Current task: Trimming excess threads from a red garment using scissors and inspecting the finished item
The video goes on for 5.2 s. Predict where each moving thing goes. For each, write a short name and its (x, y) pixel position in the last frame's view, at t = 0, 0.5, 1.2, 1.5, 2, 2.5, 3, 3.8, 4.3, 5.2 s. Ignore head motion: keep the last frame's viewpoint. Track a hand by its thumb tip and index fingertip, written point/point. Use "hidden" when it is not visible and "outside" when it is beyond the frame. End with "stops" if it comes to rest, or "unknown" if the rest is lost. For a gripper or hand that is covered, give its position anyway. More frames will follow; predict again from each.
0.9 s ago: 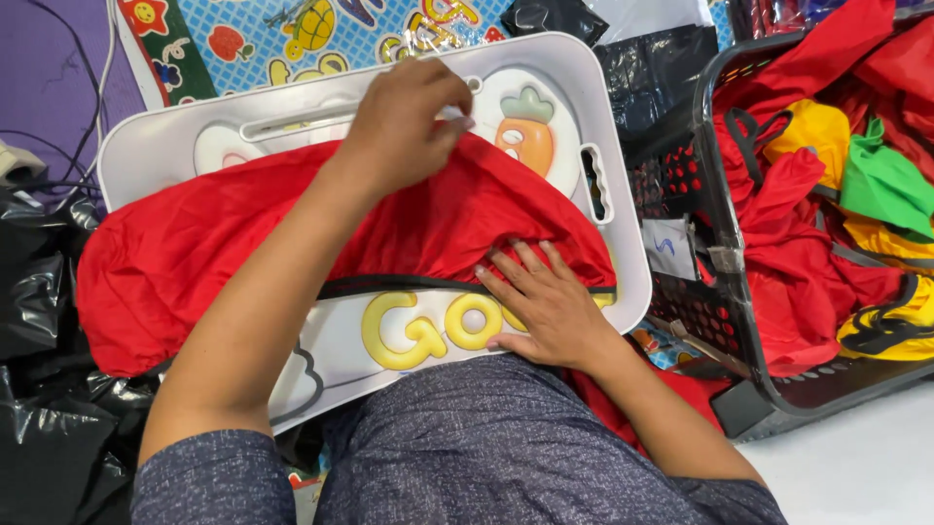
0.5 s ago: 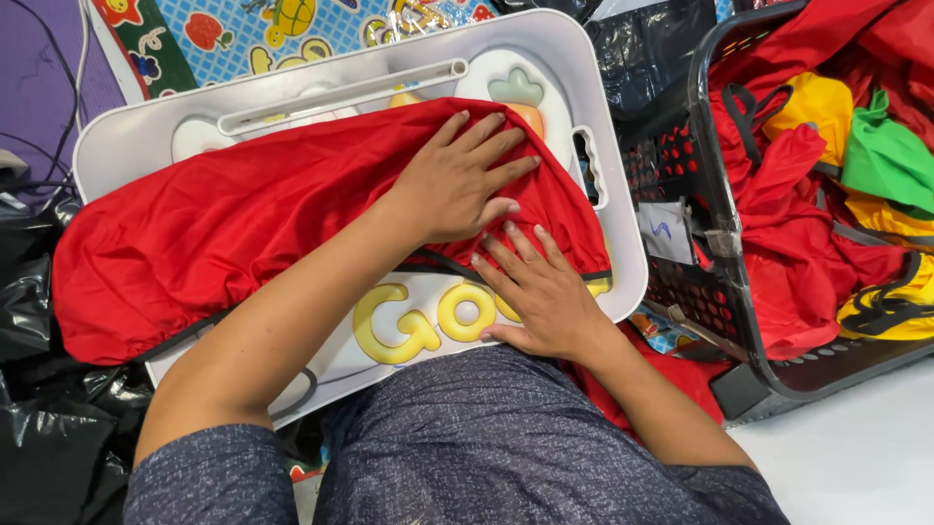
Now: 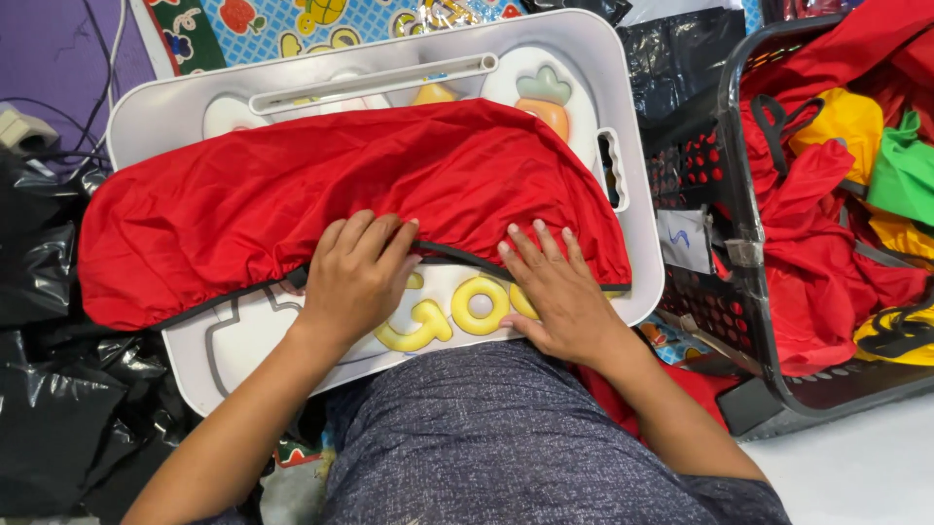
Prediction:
red fabric cover with black trim: (355, 187) (333, 198) (326, 201) (329, 199) (337, 197) (347, 191) (342, 194) (350, 206) (366, 197) (389, 180)
left hand: (420, 252)/(421, 227) (392, 263)/(407, 259) (397, 278)/(422, 271) (417, 297)/(442, 282) (113, 216)/(75, 215) (121, 317)/(105, 288) (56, 337)/(91, 330) (157, 359)/(140, 356) (120, 384)/(87, 354) (227, 144)/(211, 152)
right hand: (497, 319)/(498, 245) (466, 123)/(472, 112) (444, 97)/(444, 87) (415, 132)/(400, 109) (375, 288)/(352, 276) (410, 257)/(394, 250) (412, 251)/(400, 248) (406, 278)/(389, 258) (350, 322)/(323, 298) (356, 323)/(329, 293)

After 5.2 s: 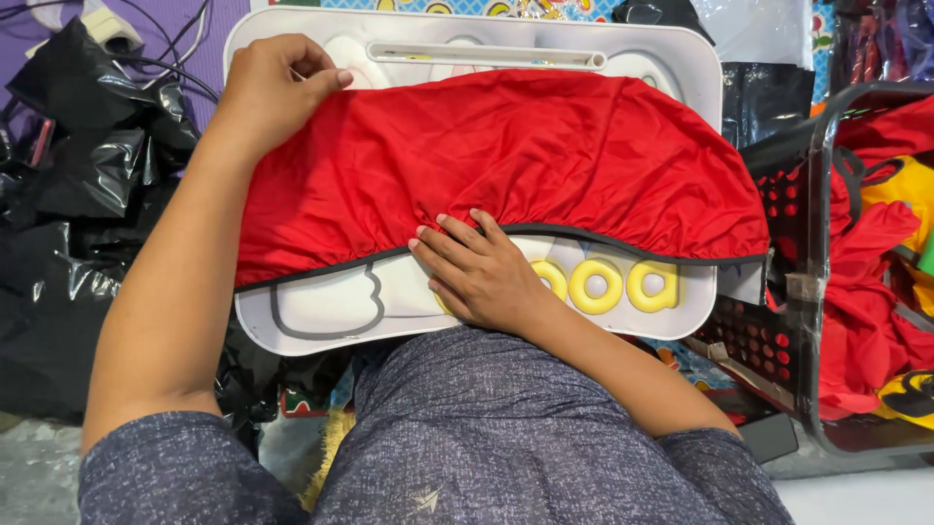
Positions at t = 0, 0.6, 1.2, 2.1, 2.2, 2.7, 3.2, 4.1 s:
red fabric cover with black trim: (493, 150) (465, 162) (473, 160) (479, 168) (483, 162) (499, 150) (501, 133) (510, 142)
left hand: (350, 82)/(331, 87) (200, 239)/(198, 241) (227, 287)/(206, 268) (288, 155)/(278, 143) (271, 120)/(269, 119) (443, 208)/(456, 154) (500, 215)/(515, 150) (580, 238)/(624, 197)
right hand: (430, 280)/(413, 245) (427, 278)/(412, 241) (387, 320)/(357, 291) (361, 341)/(330, 296) (363, 344)/(333, 301) (551, 228)/(546, 190) (584, 217)/(599, 164) (762, 273)/(775, 226)

